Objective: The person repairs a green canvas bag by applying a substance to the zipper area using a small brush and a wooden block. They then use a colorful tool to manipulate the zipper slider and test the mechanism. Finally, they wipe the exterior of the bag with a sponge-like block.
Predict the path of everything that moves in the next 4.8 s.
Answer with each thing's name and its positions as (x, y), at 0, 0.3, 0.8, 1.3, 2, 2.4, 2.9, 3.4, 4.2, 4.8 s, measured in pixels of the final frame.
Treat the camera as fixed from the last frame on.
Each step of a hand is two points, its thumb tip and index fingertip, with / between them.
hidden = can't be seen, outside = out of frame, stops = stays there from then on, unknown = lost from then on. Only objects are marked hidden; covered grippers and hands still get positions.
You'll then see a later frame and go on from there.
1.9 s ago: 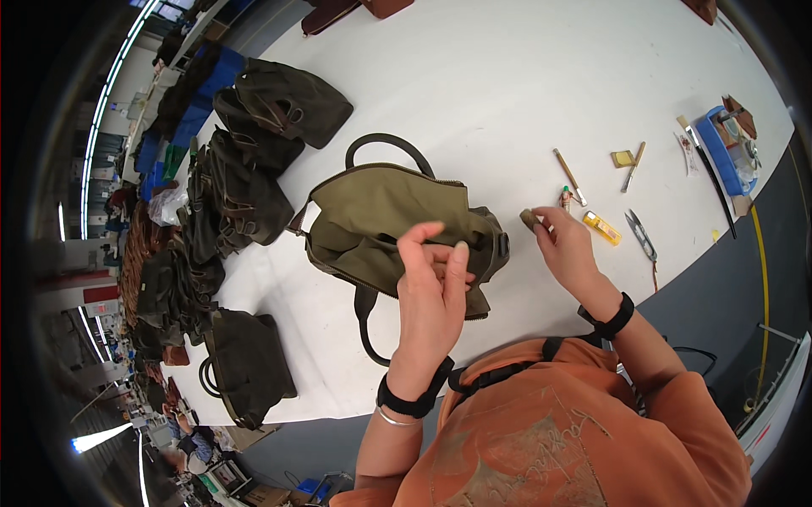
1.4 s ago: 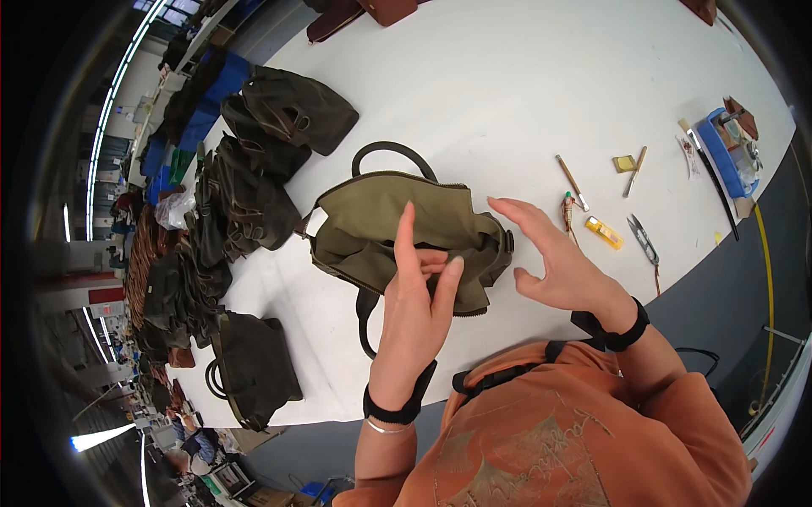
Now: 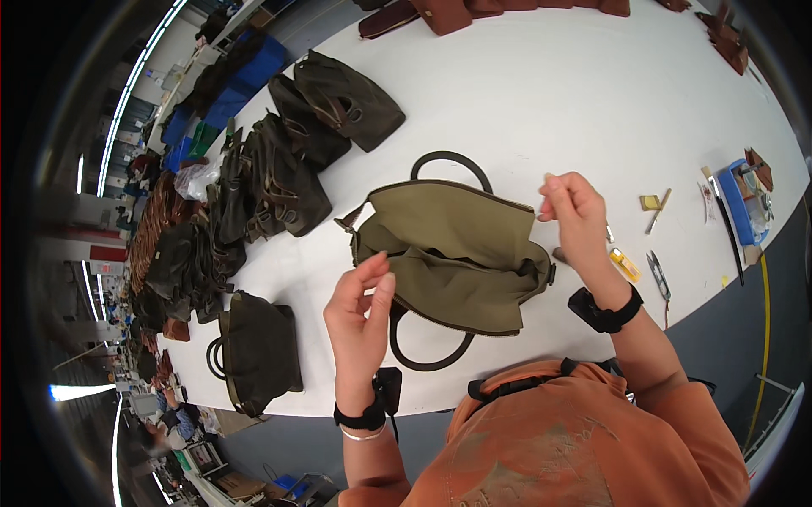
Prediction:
olive green canvas handbag: (450, 256) (450, 256) (439, 254) (443, 228) (463, 162) (394, 53) (396, 74) (408, 66) (411, 70) (384, 92)
left hand: (390, 279)/(382, 256) (341, 260)/(328, 223) (369, 273)/(361, 232) (339, 244)/(340, 246) (354, 229)/(356, 239) (379, 133)/(379, 144) (355, 154)/(356, 160) (234, 366)/(220, 374) (248, 381)/(237, 390) (244, 367)/(247, 383)
right hand: (548, 182)/(541, 197) (565, 258)/(550, 208) (536, 275)/(531, 245) (539, 196)/(531, 179) (527, 93)/(517, 83) outside (431, 68)/(436, 76) (469, 81)/(477, 83) (428, 58)/(417, 68) (407, 79)/(402, 79)

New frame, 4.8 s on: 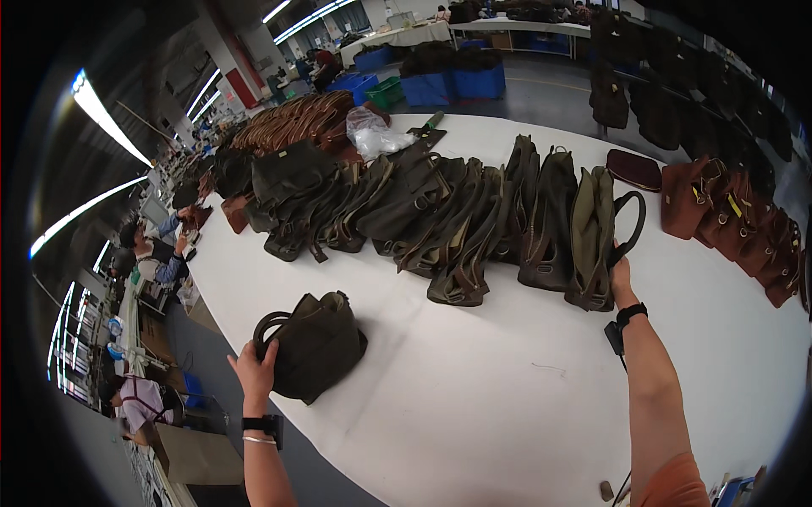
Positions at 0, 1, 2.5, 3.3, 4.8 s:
olive green canvas handbag: (593, 238) (600, 270) stops
olive green canvas handbag: (315, 349) (489, 424) (474, 435) (474, 435) (468, 440)
pointed tool with orange cord: (624, 500) (624, 500) (624, 500) (624, 500) (627, 476)
left hand: (276, 341)/(265, 351) (423, 432)/(447, 430) (412, 487)/(413, 481) (443, 505)/outside outside

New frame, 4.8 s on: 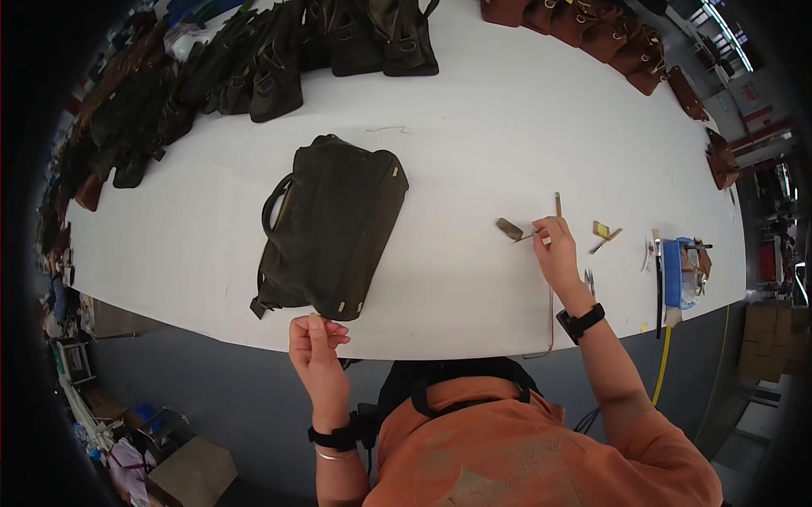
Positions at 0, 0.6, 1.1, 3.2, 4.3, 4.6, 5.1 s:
olive green canvas handbag: (332, 228) (329, 235) (330, 245) (370, 217) stops
yellow lighter: (564, 271) (564, 271) (583, 258) (578, 270) stops
metal thread snips: (590, 281) hidden hidden (610, 282) (360, 323) (359, 321) (361, 332)
left hand: (314, 319)/(323, 325) (305, 331)/(310, 334) (297, 345)/(302, 347) (326, 311)/(334, 315) (327, 317)/(341, 324) (328, 317)/(344, 325) (295, 330)/(304, 340)
right hand: (540, 237)/(537, 229) (577, 265)/(579, 256) (579, 258)/(585, 247) (608, 289)/(612, 276) (364, 302)/(363, 335) (363, 305)/(364, 335) (366, 326)/(375, 348)

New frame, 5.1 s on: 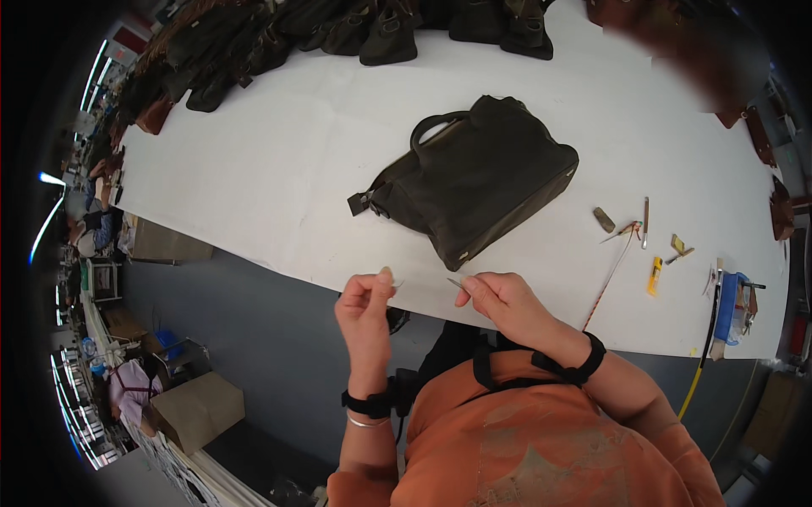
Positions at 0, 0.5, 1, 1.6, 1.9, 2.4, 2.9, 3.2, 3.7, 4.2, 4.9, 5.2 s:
olive green canvas handbag: (477, 180) (477, 180) (473, 181) (465, 212) (452, 217) (453, 217) (458, 217) (466, 205) (475, 218) (474, 164) (467, 110) (463, 108)
metal thread snips: (462, 285) (590, 268) (613, 261) stops
left hand: (383, 272)/(389, 285) (400, 253)/(382, 226) (443, 226)/(445, 221) (393, 191)/(400, 215) (381, 181)/(381, 194) (437, 215)/(429, 206) (239, 299)/(232, 297) (328, 245)/(315, 230) (402, 207)/(358, 198) (293, 244)/(295, 225) (476, 156)/(430, 103) (472, 147)/(467, 116)
right hand: (467, 281)/(465, 307) (578, 267)/(584, 271) (603, 247)/(611, 232) (544, 164)/(544, 153) (535, 170)/(541, 166) (523, 173)/(528, 168) (549, 152)/(548, 155) (564, 144)/(560, 148) (572, 167)/(568, 171) (597, 134)/(585, 140) (591, 125)/(557, 110) (573, 138)/(548, 113)

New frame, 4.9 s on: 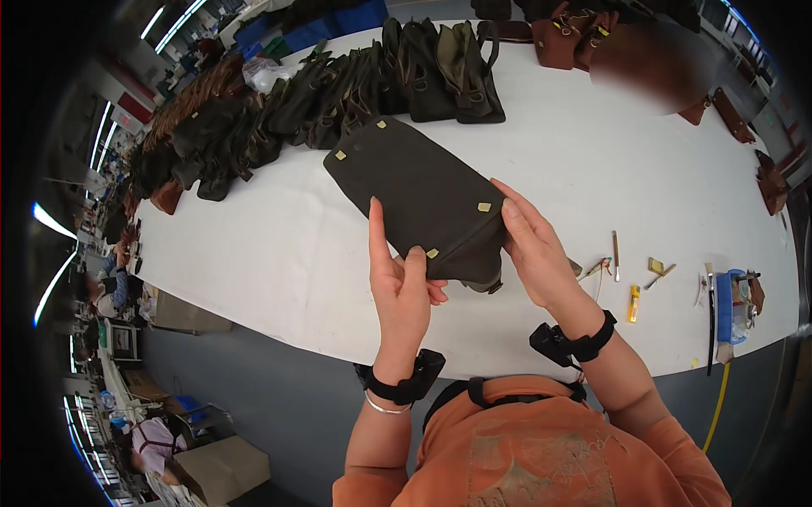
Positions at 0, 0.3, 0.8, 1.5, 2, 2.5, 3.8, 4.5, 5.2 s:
olive green canvas handbag: (421, 200) (418, 198) (407, 207) (419, 304) (433, 298) (432, 280) (455, 274) (450, 275) (461, 265)
yellow square sponge-like block: (655, 265) (655, 265) (655, 265) (655, 265) (655, 265) (655, 265) (649, 266) (636, 270) (529, 299)
left hand: (417, 249)/(381, 209) (413, 243)/(411, 214) (441, 259)/(421, 230) (421, 306)/(393, 266) (493, 357)/(475, 312) (477, 316)/(479, 295) (498, 280)/(504, 280) (506, 299)/(495, 274) (493, 272)/(486, 255)
right hand: (510, 199)/(490, 187) (494, 216)/(480, 193) (482, 210)/(466, 210) (430, 265)/(427, 267) (506, 313)/(524, 293) (503, 277)/(512, 239) (643, 266)/(649, 249) (634, 265)/(637, 273) (527, 293)/(528, 304)

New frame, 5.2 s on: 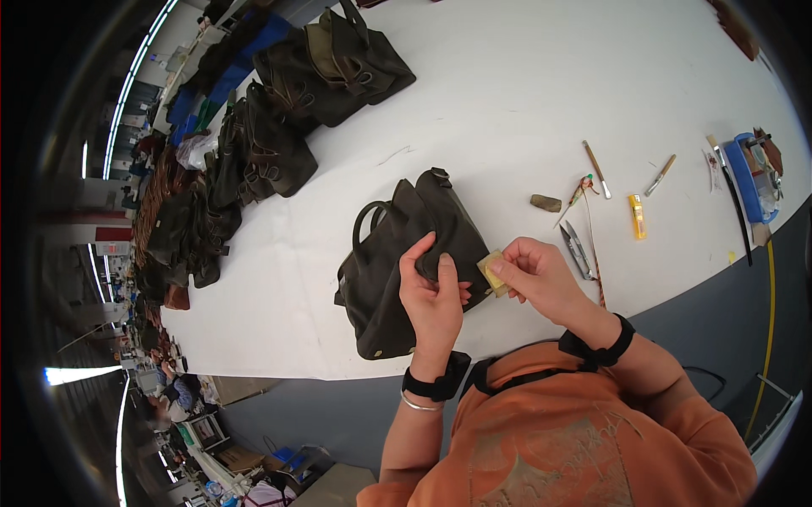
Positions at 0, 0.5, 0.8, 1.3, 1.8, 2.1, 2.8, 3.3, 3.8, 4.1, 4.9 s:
olive green canvas handbag: (412, 264) (408, 266) (409, 261) (413, 264) (405, 266) (400, 266) (396, 284) (383, 270) (384, 275) (387, 274) (336, 262)
yellow square sponge-like block: (495, 273) (480, 271) (477, 256) (478, 244) (465, 277) (457, 284) (403, 290) (453, 282) (430, 321) (430, 322) (469, 281)
left hand: (448, 257)/(435, 240) (450, 263)/(432, 244) (449, 260)/(430, 240) (436, 268)/(413, 247) (439, 273)/(406, 249) (439, 275)/(393, 247) (441, 287)/(396, 244) (361, 272)/(332, 244) (367, 276)/(339, 245) (375, 276)/(347, 245) (266, 286)/(255, 258)
right hand: (494, 264)/(504, 272) (479, 269)/(497, 276) (477, 257)/(496, 263) (481, 238)/(502, 250) (467, 271)/(491, 276) (462, 282)/(488, 285) (442, 284)/(440, 274) (473, 267)/(478, 267) (466, 308)/(462, 297) (471, 308)/(462, 294) (509, 250)/(510, 243)

